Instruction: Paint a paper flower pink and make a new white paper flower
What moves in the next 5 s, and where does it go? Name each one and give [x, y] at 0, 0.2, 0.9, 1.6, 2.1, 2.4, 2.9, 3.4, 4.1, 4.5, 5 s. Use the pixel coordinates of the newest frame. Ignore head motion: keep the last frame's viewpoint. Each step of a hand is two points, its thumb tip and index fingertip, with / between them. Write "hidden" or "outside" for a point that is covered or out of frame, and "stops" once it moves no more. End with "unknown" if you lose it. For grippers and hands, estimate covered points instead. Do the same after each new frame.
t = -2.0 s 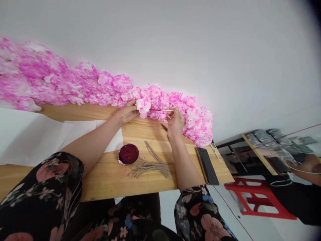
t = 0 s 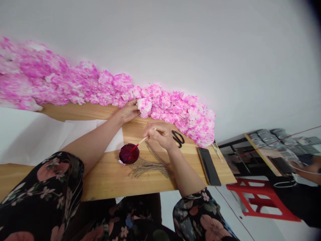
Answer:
thin wooden paintbrush: [144, 139] [140, 142] [140, 139] [142, 139] [142, 139] [140, 138] [143, 136] [164, 108] stops
right hand: [147, 131]/[144, 139] [139, 139]/[140, 146] [137, 138]/[137, 142] [145, 128]/[141, 137] [138, 134]/[138, 138] [132, 140]/[135, 140] [147, 122]/[144, 131] [180, 103]/[175, 108] [176, 104]/[172, 108] stops

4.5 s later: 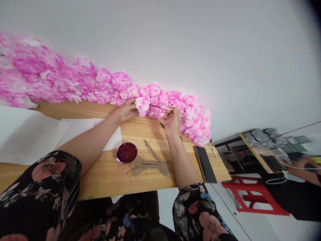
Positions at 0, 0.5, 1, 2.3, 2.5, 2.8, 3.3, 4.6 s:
thin wooden paintbrush: [161, 107] [160, 108] [161, 109] [158, 110] [156, 110] [156, 109] [158, 110] [155, 110]
right hand: [176, 104]/[171, 108] [174, 103]/[169, 108] [175, 103]/[170, 108] [174, 103]/[168, 109] [172, 103]/[166, 109] [171, 103]/[165, 109] [173, 104]/[167, 109] [169, 104]/[164, 109]

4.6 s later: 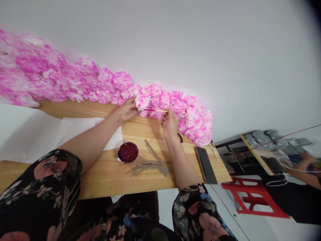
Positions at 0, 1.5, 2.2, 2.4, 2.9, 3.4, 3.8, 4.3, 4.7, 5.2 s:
thin wooden paintbrush: [156, 110] [141, 138] [153, 117] [157, 114] [156, 111] [159, 110] [159, 109] [162, 108] [159, 108] [162, 107]
right hand: [171, 104]/[166, 110] [146, 122]/[143, 133] [168, 104]/[161, 113] [175, 103]/[166, 111] [172, 104]/[165, 110] [176, 104]/[168, 109] [173, 104]/[169, 109] [177, 104]/[171, 108] [174, 103]/[168, 109] [177, 103]/[171, 108]

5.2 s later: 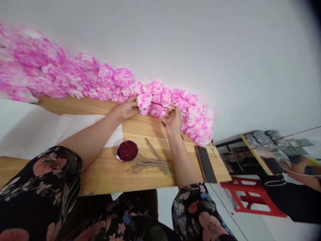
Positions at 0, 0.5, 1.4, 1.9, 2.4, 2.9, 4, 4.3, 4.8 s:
thin wooden paintbrush: [163, 105] [161, 105] [163, 103] [160, 104] [164, 103] [164, 103] [164, 105] [149, 135] [140, 139]
right hand: [178, 101]/[172, 106] [176, 102]/[170, 106] [175, 103]/[172, 106] [172, 103]/[169, 106] [178, 104]/[173, 105] [176, 104]/[173, 105] [180, 102]/[173, 106] [163, 114]/[158, 126] [137, 133]/[140, 143]

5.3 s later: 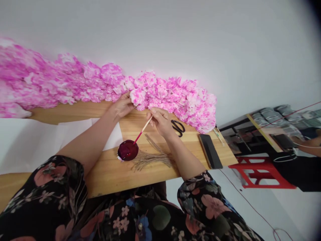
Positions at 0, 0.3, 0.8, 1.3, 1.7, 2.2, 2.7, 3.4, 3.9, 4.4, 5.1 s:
thin wooden paintbrush: [143, 129] [142, 129] [162, 96] [158, 98] stops
right hand: [150, 109]/[145, 121] [148, 108]/[145, 119] [176, 95]/[172, 98] [172, 93]/[168, 99] stops

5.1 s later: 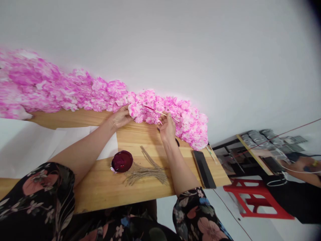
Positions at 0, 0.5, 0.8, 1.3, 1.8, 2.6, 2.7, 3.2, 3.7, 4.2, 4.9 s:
pink and white paper flower: [135, 110] [135, 110] [135, 110] [139, 106] [140, 105] [141, 108] [142, 107] [134, 111] [133, 115] stops
thin wooden paintbrush: [155, 110] [155, 111] [154, 111] [155, 121] [145, 142] [128, 153] [127, 152] [129, 153] [131, 153] [131, 153] [138, 146]
left hand: [136, 112]/[135, 106] [136, 112]/[135, 106] [136, 112]/[135, 106] [138, 109]/[136, 105] [138, 109]/[136, 106] [140, 111]/[140, 106] [142, 111]/[141, 105] [132, 113]/[131, 110] [133, 118]/[131, 115] stops
right hand: [168, 111]/[164, 113] [168, 111]/[164, 113] [167, 110]/[163, 113] [170, 109]/[162, 118] [158, 116]/[151, 129] [123, 148]/[127, 152] [120, 146]/[125, 150] [126, 152]/[129, 154] [134, 150]/[134, 155] [133, 154]/[133, 158] [151, 128]/[146, 140]

